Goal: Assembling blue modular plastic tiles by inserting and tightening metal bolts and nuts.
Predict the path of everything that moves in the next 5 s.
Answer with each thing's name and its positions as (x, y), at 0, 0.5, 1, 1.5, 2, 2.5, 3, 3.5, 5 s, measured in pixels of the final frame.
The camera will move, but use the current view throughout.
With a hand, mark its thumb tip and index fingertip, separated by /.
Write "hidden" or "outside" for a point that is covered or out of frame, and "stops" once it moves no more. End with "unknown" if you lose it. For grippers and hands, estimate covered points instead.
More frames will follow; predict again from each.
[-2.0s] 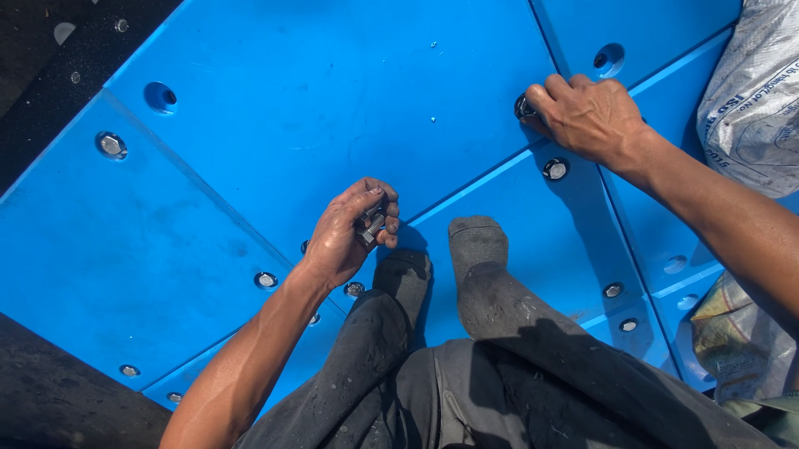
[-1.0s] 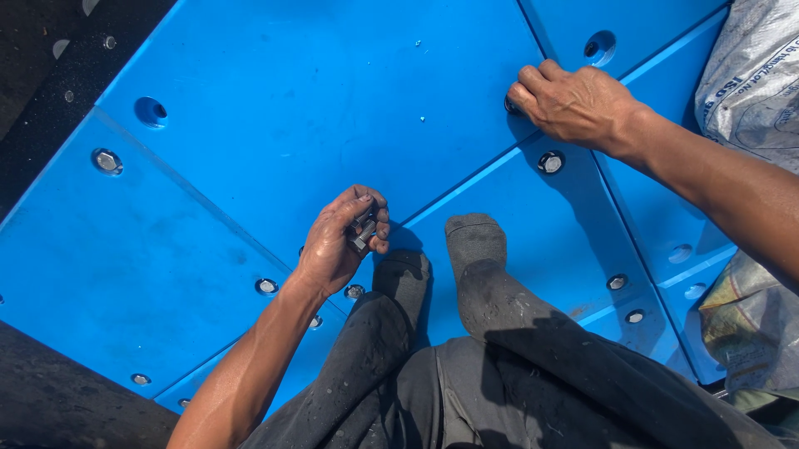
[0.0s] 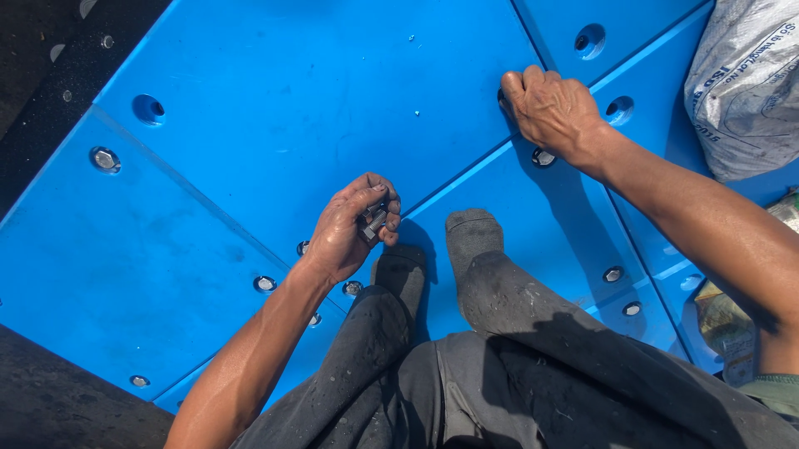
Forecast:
steel hex bolt: (372, 215) (357, 221) (372, 218) (354, 223) (351, 222) (352, 224) stops
steel hex bolt: (375, 226) (359, 234) (374, 231) (355, 235) (352, 235) (353, 236) (348, 242) (352, 240) (355, 241)
left hand: (380, 187)/(385, 200) (361, 197)/(368, 209) (380, 192)/(384, 203) (357, 197)/(363, 208) (357, 199)/(360, 211) (357, 200)/(360, 212) (350, 203)/(356, 213) (355, 200)/(361, 211) (358, 204)/(363, 216)
right hand: (514, 94)/(525, 92) (517, 92)/(522, 86) (516, 100)/(516, 94) (522, 112)/(530, 89) (523, 99)/(524, 94) (520, 110)/(510, 106) (518, 116)/(505, 103) (516, 103)/(527, 92) (526, 98)/(520, 87)

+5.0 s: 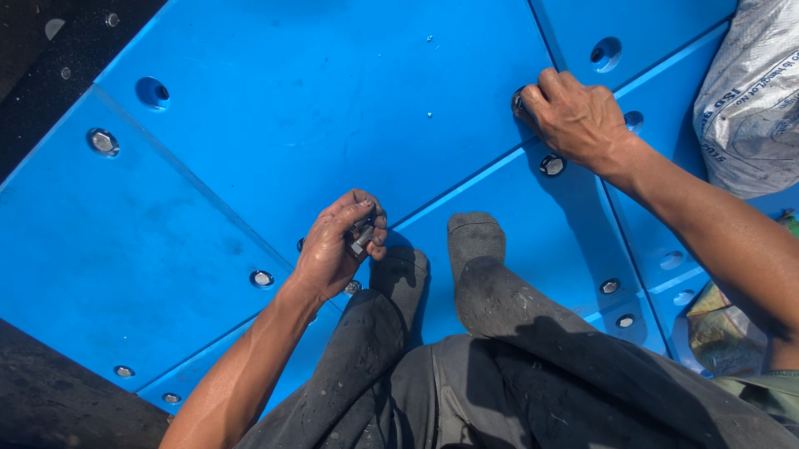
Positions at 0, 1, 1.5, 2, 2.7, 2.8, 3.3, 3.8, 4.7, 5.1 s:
steel hex bolt: (521, 100) (526, 102) (519, 103) (521, 101) (525, 99) (525, 99) (522, 99) (549, 77) (524, 105) (527, 106)
steel hex bolt: (360, 228) (360, 240) (374, 229) (380, 232) (373, 233) (375, 233) (382, 238) (402, 253) (386, 266) (390, 245)
steel hex bolt: (362, 239) (361, 257) (377, 241) (384, 244) (380, 257) (382, 256) (385, 255) (386, 278) (383, 282) (393, 268)
left hand: (368, 202)/(372, 215) (366, 215)/(372, 229) (382, 199)/(386, 213) (393, 205)/(397, 218) (373, 211)/(393, 225) (376, 210)/(394, 226) (387, 207)/(401, 222) (396, 236)/(408, 252) (396, 243)/(405, 259) (392, 223)/(411, 241)
right hand: (540, 106)/(534, 93) (538, 117)/(547, 84) (533, 102)/(528, 92) (534, 99)/(541, 92) (545, 95)/(565, 93) (522, 111)/(548, 100) (519, 111)/(545, 102) (555, 93)/(568, 99) (551, 111)/(527, 102) (555, 111)/(529, 93)

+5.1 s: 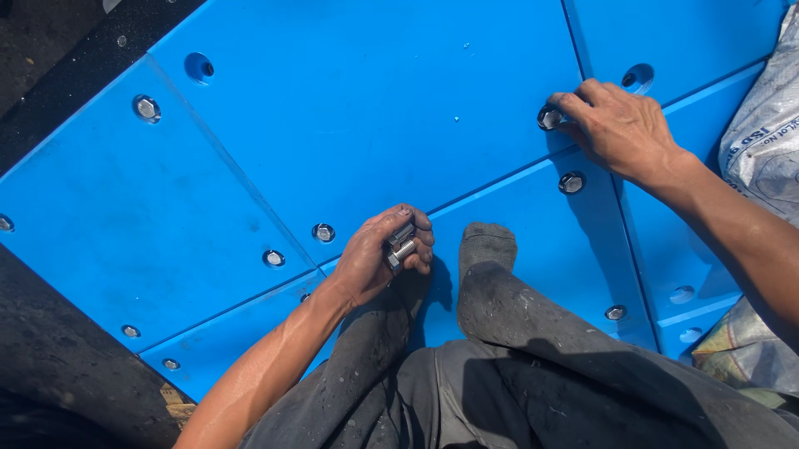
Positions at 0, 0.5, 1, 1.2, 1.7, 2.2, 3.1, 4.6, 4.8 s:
steel hex bolt: (401, 236) (402, 236) (371, 230) (360, 228) (373, 203) (434, 181) (238, 150) (206, 137) (207, 143)
steel hex bolt: (401, 254) (385, 220) (324, 214) (279, 167) hidden hidden (307, 125) stops
metal washer: hidden hidden hidden hidden (234, 145) (237, 139) (241, 132) (211, 142) (212, 145)
left hand: (405, 213)/(421, 232) (359, 188)/(413, 171) (312, 164)/(345, 184) (277, 138)/(297, 154) (205, 116)/(263, 129) (336, 182)/(328, 148) (235, 93)/(275, 131) (159, 89)/(195, 98) (109, 43)/(115, 34)
right hand: (577, 126)/(553, 105) (407, 259)/(393, 226) (331, 253)/(317, 258) (395, 205)/(386, 201) (382, 223)/(371, 208) (428, 193)/(447, 177) (221, 155)/(241, 144) (199, 135)/(227, 133) (232, 120)/(220, 138)

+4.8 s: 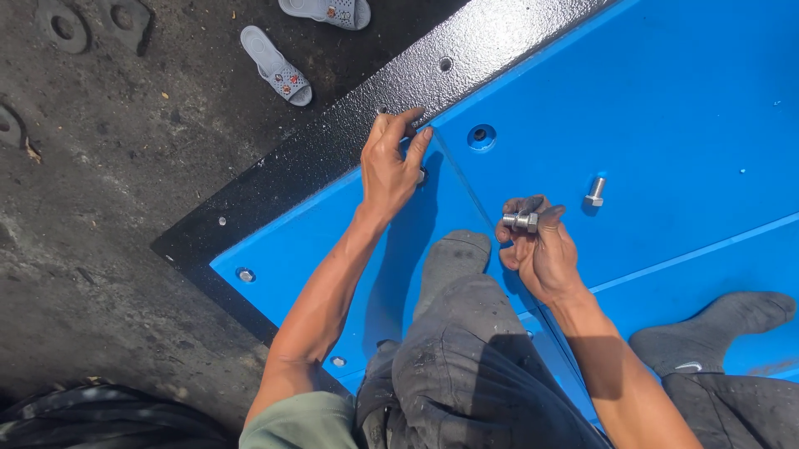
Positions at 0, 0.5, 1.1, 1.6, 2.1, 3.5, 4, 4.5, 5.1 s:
steel hex bolt: (521, 221) (504, 216) (505, 168) (484, 141) (477, 138) (486, 136) (470, 143) hidden hidden
metal washer: (526, 222) (510, 218) (508, 172) (482, 140) (476, 138) hidden hidden hidden hidden
left hand: (425, 130)/(421, 118) (439, 137)/(436, 120) (442, 133)/(438, 118) (443, 132)/(438, 117) (442, 132)/(437, 117) (440, 134)/(433, 124) (440, 137)/(432, 127) (438, 138)/(430, 127) (438, 129)/(432, 115)
right hand: (566, 203)/(526, 212) (512, 220)/(501, 205) (512, 173)/(509, 165) (492, 137)/(486, 128) (481, 143)/(489, 125) (469, 150)/(502, 146) (483, 139)/(505, 138) (487, 147)/(482, 130) (488, 143)/(486, 127)

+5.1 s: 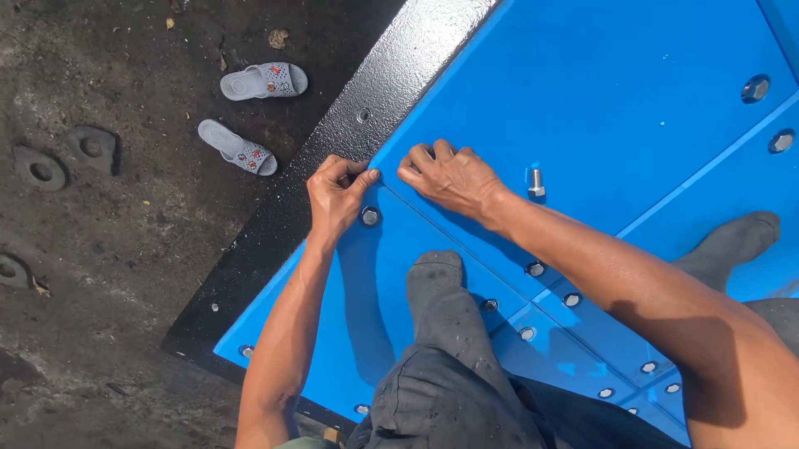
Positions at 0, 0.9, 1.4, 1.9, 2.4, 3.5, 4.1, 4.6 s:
right hand: (424, 171)/(417, 157) (420, 166)/(429, 168) (425, 167)/(412, 157) (423, 159)/(429, 165) (425, 171)/(424, 167) (420, 175)/(419, 162) (419, 181)/(417, 178) (415, 171)/(419, 170)

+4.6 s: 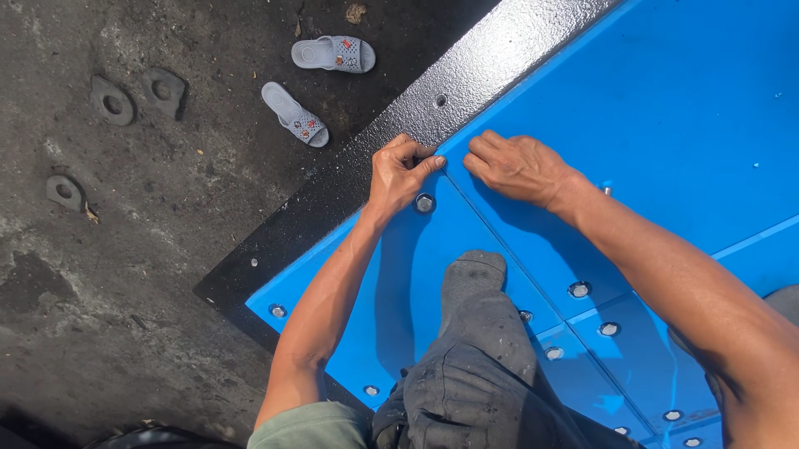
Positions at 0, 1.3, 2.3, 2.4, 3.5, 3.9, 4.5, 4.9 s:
steel hex bolt: hidden (477, 161) (476, 159) (476, 166) (482, 160) (485, 158) (493, 157) (496, 154)
left hand: (443, 162)/(435, 154) (443, 161)/(436, 152) (442, 161)/(435, 153) (442, 161)/(436, 151) (449, 159)/(443, 146) (449, 156)/(442, 145) (498, 166)/(485, 152) (488, 170)/(494, 158)
right hand: (483, 162)/(488, 162) (476, 170)/(494, 162) (477, 166)/(492, 161) (479, 165)/(497, 160) (482, 166)/(489, 164) (490, 170)/(502, 166) (585, 228)/(625, 220) (593, 197)/(618, 196)

